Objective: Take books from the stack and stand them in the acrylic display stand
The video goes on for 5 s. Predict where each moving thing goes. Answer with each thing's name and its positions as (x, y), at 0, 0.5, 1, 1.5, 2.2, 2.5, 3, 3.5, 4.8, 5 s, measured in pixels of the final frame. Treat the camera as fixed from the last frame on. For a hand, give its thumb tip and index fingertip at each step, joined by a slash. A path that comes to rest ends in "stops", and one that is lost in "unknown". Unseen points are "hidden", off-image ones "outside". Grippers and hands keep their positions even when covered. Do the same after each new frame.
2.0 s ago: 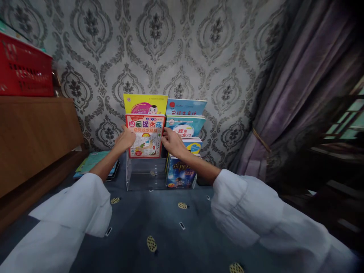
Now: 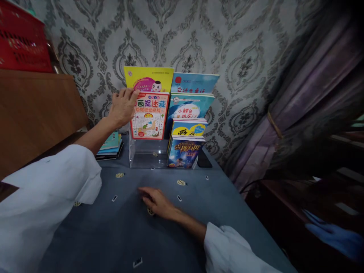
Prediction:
teal Journey to the West book: (110, 142) (110, 142) (110, 142) (102, 142) (103, 144) (100, 159) (105, 203) (119, 206) (147, 207) (147, 206)
left hand: (134, 107)/(139, 92) (132, 108)/(137, 91) (122, 110)/(124, 90) (113, 148)/(112, 141) (107, 151)/(113, 146) (103, 173)/(112, 167) (103, 194)/(104, 183) (117, 194)/(114, 181) (144, 187)/(143, 176) (148, 189)/(148, 176)
right hand: (143, 200)/(136, 189) (144, 197)/(140, 191) (145, 197)/(140, 192) (145, 196)/(140, 196) (145, 196)/(140, 196) (145, 197)/(140, 196) (145, 196)/(140, 197) (154, 193)/(149, 186) (161, 187)/(157, 176) (165, 180)/(160, 170)

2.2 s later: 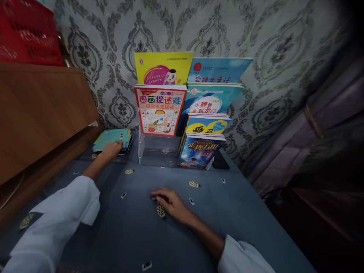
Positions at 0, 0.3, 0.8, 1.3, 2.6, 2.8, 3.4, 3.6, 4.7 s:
teal Journey to the West book: (112, 140) (109, 155) (114, 200) (128, 203) (156, 206) stops
left hand: (116, 147)/(122, 142) (112, 170)/(121, 163) (112, 191)/(113, 179) (125, 191)/(122, 178) (153, 186)/(153, 175) (158, 188)/(158, 174) (178, 229)/(185, 206) outside/(199, 245) (123, 192)/(132, 187)
right hand: (155, 197)/(149, 195) (154, 197)/(149, 196) (154, 196)/(149, 196) (164, 194)/(158, 185) (171, 187)/(167, 175) (175, 180)/(170, 169) (173, 182)/(168, 172) (171, 186)/(167, 174) (137, 219)/(127, 211)

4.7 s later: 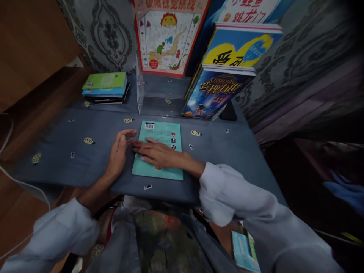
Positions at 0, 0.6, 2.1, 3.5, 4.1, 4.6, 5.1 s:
teal Journey to the West book: (159, 149) (159, 149) (166, 127) (160, 146) stops
left hand: (123, 134)/(132, 132) (151, 159)/(152, 143) (135, 112)/(149, 110) (149, 129)/(148, 122) (176, 131)/(180, 123) (177, 130)/(181, 123) (177, 143)/(182, 137)
right hand: (139, 159)/(129, 153) (155, 189)/(146, 166) (194, 118)/(180, 116) (183, 129)/(179, 121) (186, 127)/(185, 117) (186, 127)/(183, 118) (187, 124)/(183, 119)

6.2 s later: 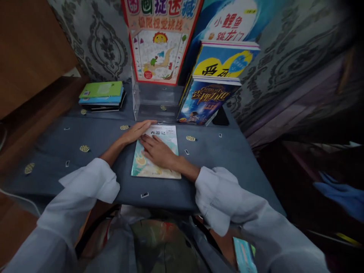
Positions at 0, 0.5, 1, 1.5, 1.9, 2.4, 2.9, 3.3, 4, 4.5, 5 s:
teal Journey to the West book: (158, 151) (158, 151) (158, 151) (152, 153) (137, 150) (137, 151) (138, 153) (140, 154) (141, 147) stops
left hand: (151, 122)/(158, 122) (157, 136)/(161, 130) (156, 135)/(159, 130) (151, 131)/(150, 132) (160, 141)/(163, 136) (166, 158)/(173, 152) (141, 140)/(143, 134) (136, 139)/(133, 137) (136, 129)/(135, 126) (135, 129)/(137, 123) (136, 129)/(137, 123)
right hand: (141, 153)/(139, 142) (139, 175)/(136, 159) (162, 172)/(161, 153) (154, 186)/(156, 165) (130, 199)/(128, 178) (141, 194)/(137, 181) (169, 163)/(165, 159) (167, 144)/(163, 146) (165, 129)/(161, 131) (151, 124)/(144, 117) (157, 135)/(154, 125)

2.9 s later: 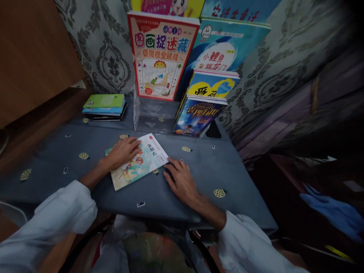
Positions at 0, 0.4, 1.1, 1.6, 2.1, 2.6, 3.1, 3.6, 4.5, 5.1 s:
teal Journey to the West book: (136, 161) (138, 162) (140, 155) stops
left hand: (140, 149)/(142, 143) (135, 147)/(132, 145) (135, 138)/(134, 135) (135, 138)/(136, 132) (135, 138)/(136, 132) (139, 141)/(146, 136) (152, 178)/(163, 169) (140, 161)/(149, 155) (124, 136)/(131, 131) (124, 137)/(131, 132)
right hand: (165, 172)/(162, 168) (164, 154)/(160, 155) (162, 139)/(158, 141) (150, 134)/(144, 128) (154, 144)/(153, 135) (160, 136)/(155, 132) (156, 140)/(153, 133) (155, 144)/(153, 137) (129, 148)/(125, 140) (130, 163)/(130, 149)

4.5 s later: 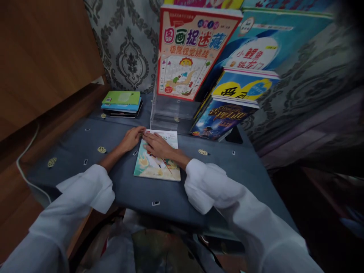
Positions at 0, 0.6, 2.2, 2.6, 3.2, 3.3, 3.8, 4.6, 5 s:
teal Journey to the West book: (159, 155) (159, 155) (155, 159) (165, 154) (166, 178) (165, 186) (162, 181) (163, 170) (163, 170)
left hand: (139, 133)/(147, 129) (139, 135)/(146, 130) (143, 130)/(150, 136) (146, 119)/(157, 126) (137, 125)/(149, 153) (136, 140)/(147, 166) (156, 162)/(157, 164) (154, 157)/(156, 148) (154, 158)/(156, 149)
right hand: (144, 146)/(140, 138) (145, 161)/(145, 147) (162, 165)/(169, 147) (178, 148)/(177, 140) (187, 180)/(178, 173) (185, 192)/(174, 186) (181, 188)/(167, 184) (146, 154)/(143, 143) (170, 153)/(167, 143)

